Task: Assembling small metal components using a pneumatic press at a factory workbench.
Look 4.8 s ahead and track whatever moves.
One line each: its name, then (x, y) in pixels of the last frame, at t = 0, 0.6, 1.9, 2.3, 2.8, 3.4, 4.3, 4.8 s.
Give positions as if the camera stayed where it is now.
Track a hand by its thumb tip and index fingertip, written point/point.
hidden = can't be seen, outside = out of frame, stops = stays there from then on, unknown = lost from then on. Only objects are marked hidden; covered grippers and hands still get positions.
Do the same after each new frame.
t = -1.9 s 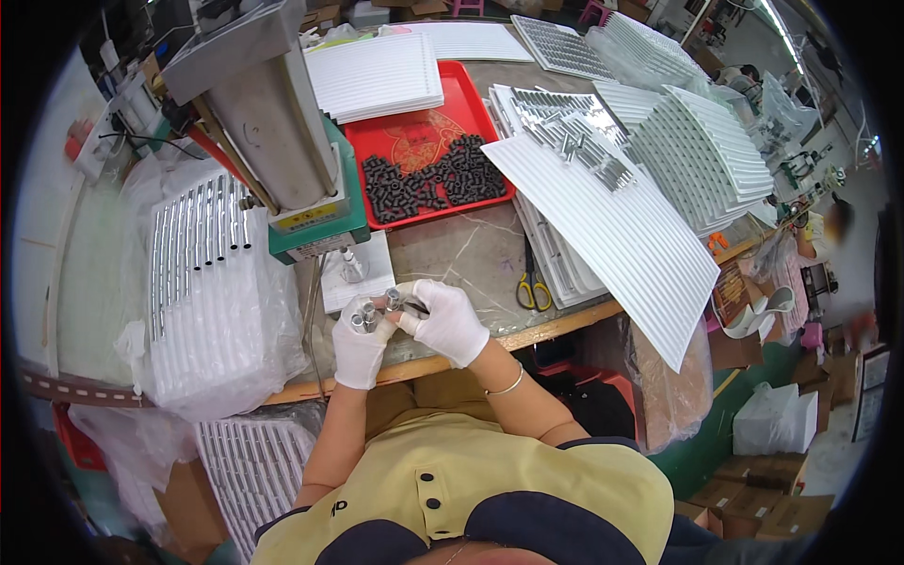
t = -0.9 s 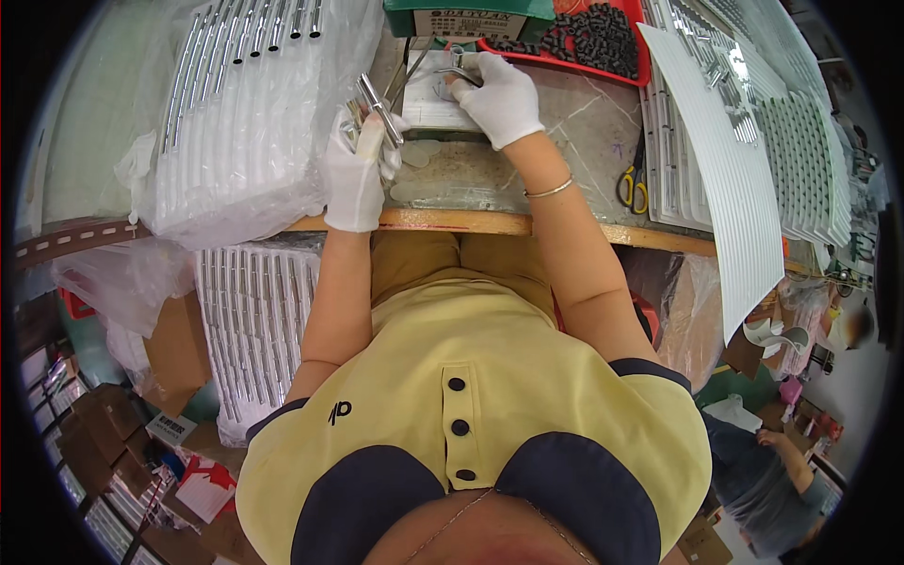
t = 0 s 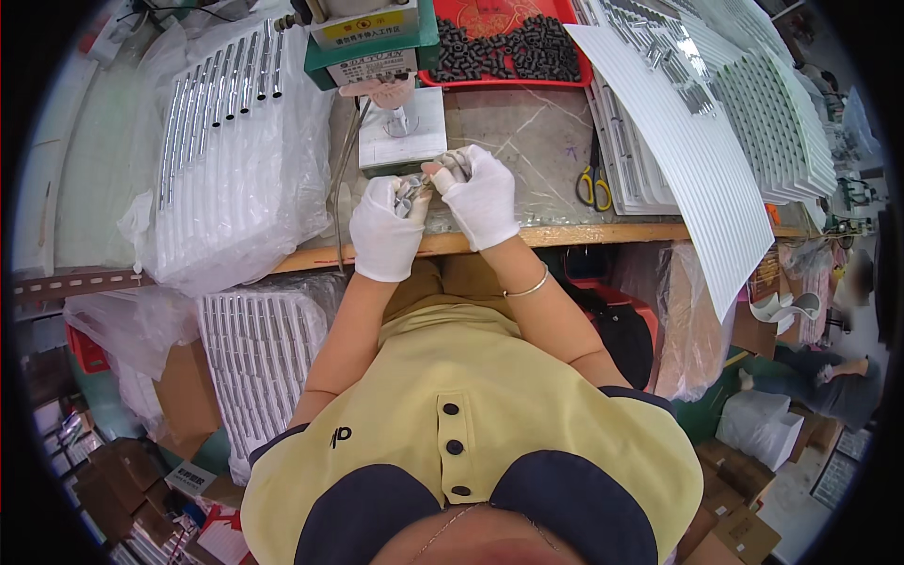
metal tweezers: (455, 164) (472, 140) (577, 95) (544, 87) (528, 72) (492, 113) (679, 113) (649, 73)
bunch of chrome tubes: (410, 195) (427, 174) (162, 208) (159, 186) (280, 216) (424, 133) (408, 156) (419, 144)
chrome tube: hidden hidden hidden hidden (298, 209) (457, 122) (442, 152) (451, 134)
left hand: (428, 196)/(404, 190) (437, 180)/(442, 181) (185, 203)/(177, 186) (173, 190)/(163, 194) (305, 219)/(293, 210) (459, 142)/(445, 130) (442, 166)/(430, 153) (456, 154)/(442, 142)
right hand: (429, 170)/(446, 168) (444, 152)/(442, 144) (588, 104)/(571, 102) (558, 91)/(561, 95) (538, 71)/(547, 78) (528, 113)/(524, 109) (681, 108)/(696, 106) (609, 75)/(602, 72)

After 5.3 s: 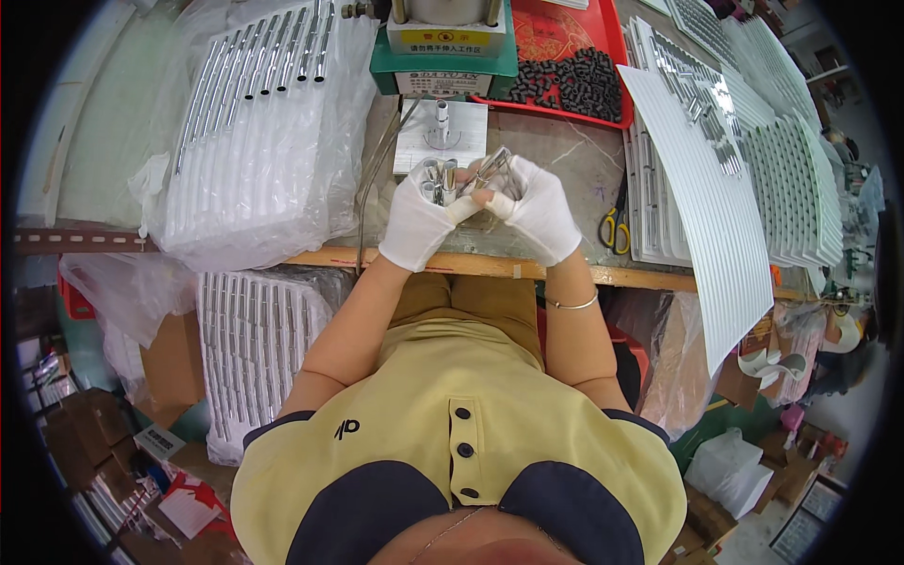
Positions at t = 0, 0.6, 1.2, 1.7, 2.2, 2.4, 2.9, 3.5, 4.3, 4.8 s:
metal tweezers: (503, 172) (456, 125) (508, 161) (586, 133) (548, 132) (608, 114) (493, 132) (516, 147) (387, 322) (391, 299)
bunch of chrome tubes: (438, 181) (392, 123) (427, 183) (431, 183) (472, 207) (438, 194) (436, 122) (448, 215) (343, 364) (385, 390)
chrome tube: (442, 119) (453, 149) (465, 184) (464, 181) hidden hidden hidden hidden hidden hidden
chrome tube: (477, 178) (439, 117) (446, 121) (446, 121) (446, 121) (446, 121) hidden hidden hidden hidden
left hand: (484, 201)/(463, 179) (418, 128)/(405, 118) (471, 202)/(448, 193) (462, 190)/(461, 188) (488, 228)/(473, 217) (458, 209)/(443, 194) (455, 134)/(432, 115) (472, 228)/(470, 230) (376, 379)/(369, 370) (402, 389)/(407, 387)
right hand: (478, 191)/(483, 177) (440, 132)/(457, 116) (469, 173)/(469, 161) (585, 155)/(559, 138) (560, 142)/(529, 147) (603, 127)/(575, 130) (517, 99)/(492, 108) (527, 134)/(510, 155) (372, 351)/(400, 333) (378, 284)/(389, 324)

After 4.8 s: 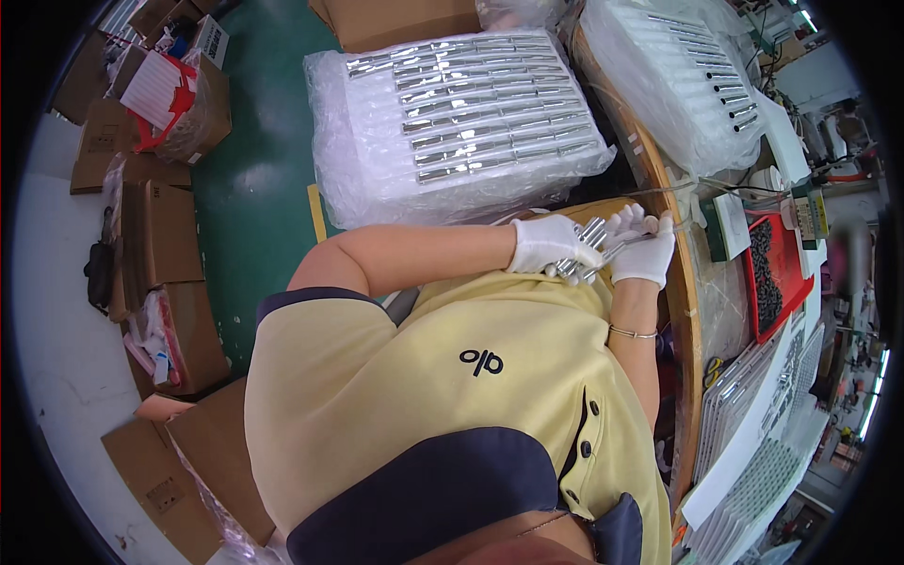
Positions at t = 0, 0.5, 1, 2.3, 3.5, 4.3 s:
bunch of chrome tubes: (582, 247) (555, 213) (370, 70) hidden hidden hidden
left hand: (604, 263)/(594, 267) (536, 215)/(532, 208) (363, 79)/(358, 73) (398, 135)/(393, 89) (375, 110)/(352, 90) (372, 100)/(356, 80)

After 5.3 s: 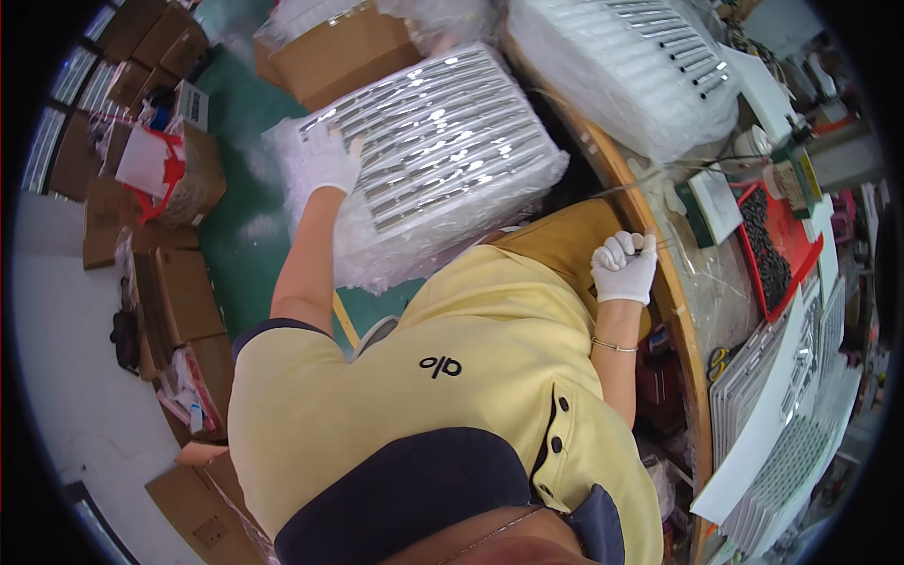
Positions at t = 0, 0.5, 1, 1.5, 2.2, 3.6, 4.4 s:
metal tweezers: (657, 247) (680, 265) (753, 284) (766, 247) (748, 291) (758, 271) (820, 349)
chrome tube: hidden hidden hidden hidden (573, 6) (766, 251) (756, 242)
left hand: (361, 138)/(334, 123) (444, 62)/(440, 47) (705, 94)/(690, 80) (611, 15)/(600, 2) (581, 2)/outside (726, 252)/(734, 245) (716, 247)/(720, 236)
right hand: (657, 231)/(642, 250) (688, 271)/(670, 265) (750, 294)/(751, 298) (772, 262)/(770, 262) (747, 307)/(752, 305) (762, 289)/(765, 291) (807, 342)/(803, 344)

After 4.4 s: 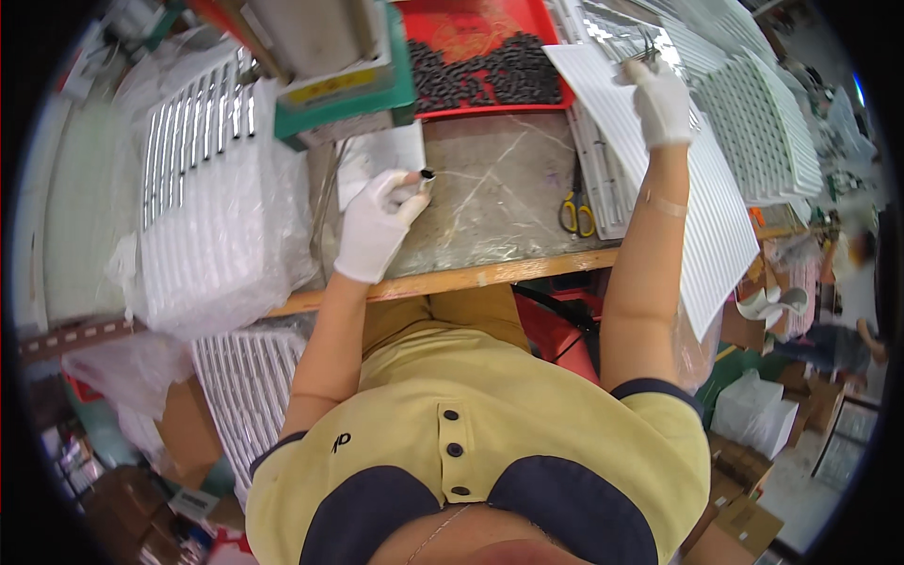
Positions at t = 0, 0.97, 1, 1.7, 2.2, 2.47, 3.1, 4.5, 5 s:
metal tweezers: (643, 54) (383, 151) (385, 150) (513, 163) (517, 123) (498, 97) (484, 94) (636, 66) (488, 127)
chrome tube: (425, 181) (372, 145) (374, 144) (377, 154) stops
chrome tube: hidden hidden hidden hidden hidden (149, 210) (393, 213) (435, 188) (427, 181)
left hand: (425, 199)/(417, 180) (320, 224)/(302, 202) (299, 229)/(283, 207) (151, 209)/(145, 208) (154, 209)/(146, 212) (154, 222)/(152, 226) (390, 235)/(385, 211) (430, 206)/(424, 186) (430, 197)/(421, 177)
right hand: (621, 74)/(620, 74) (380, 165)/(388, 141) (380, 166)/(388, 141) (511, 161)/(512, 163) (534, 134)/(537, 135) (506, 98)/(513, 99) (497, 94)/(502, 94) (629, 64)/(651, 81) (474, 145)/(481, 142)

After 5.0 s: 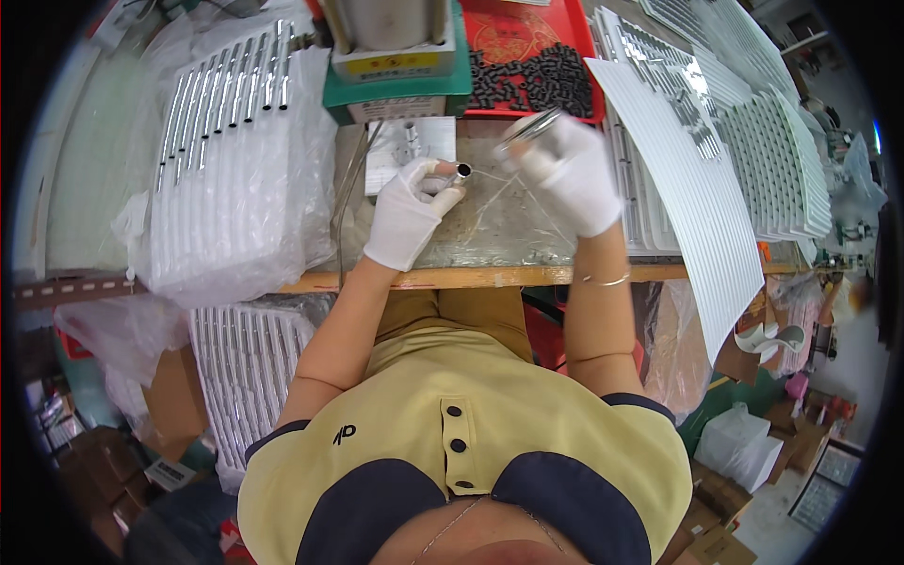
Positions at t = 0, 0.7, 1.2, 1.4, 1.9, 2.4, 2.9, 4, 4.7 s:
metal tweezers: (530, 130) (445, 138) (463, 150) (459, 177) (528, 152) (529, 138) (534, 109) (500, 119) (571, 70)
chrome tube: (411, 138) (385, 156) (367, 170) (420, 202) (419, 203) (439, 258) (152, 174) (416, 168) (435, 170)
chrome tube: (460, 175) (420, 138) (410, 139) stops
left hand: (459, 192)/(452, 171) (406, 146)/(393, 122) (379, 194)/(377, 176) (429, 221)/(422, 208) (424, 210)/(431, 207) (440, 274)/(440, 272) (168, 174)/(155, 181) (440, 178)/(436, 168) (457, 185)/(451, 171)
right hand: (515, 145)/(520, 144) (425, 143)/(434, 129) (433, 170)/(455, 128) (421, 200)/(421, 178) (538, 158)/(508, 147) (542, 140)/(516, 137) (546, 114)/(550, 111) (523, 120)/(519, 114) (586, 85)/(587, 85)

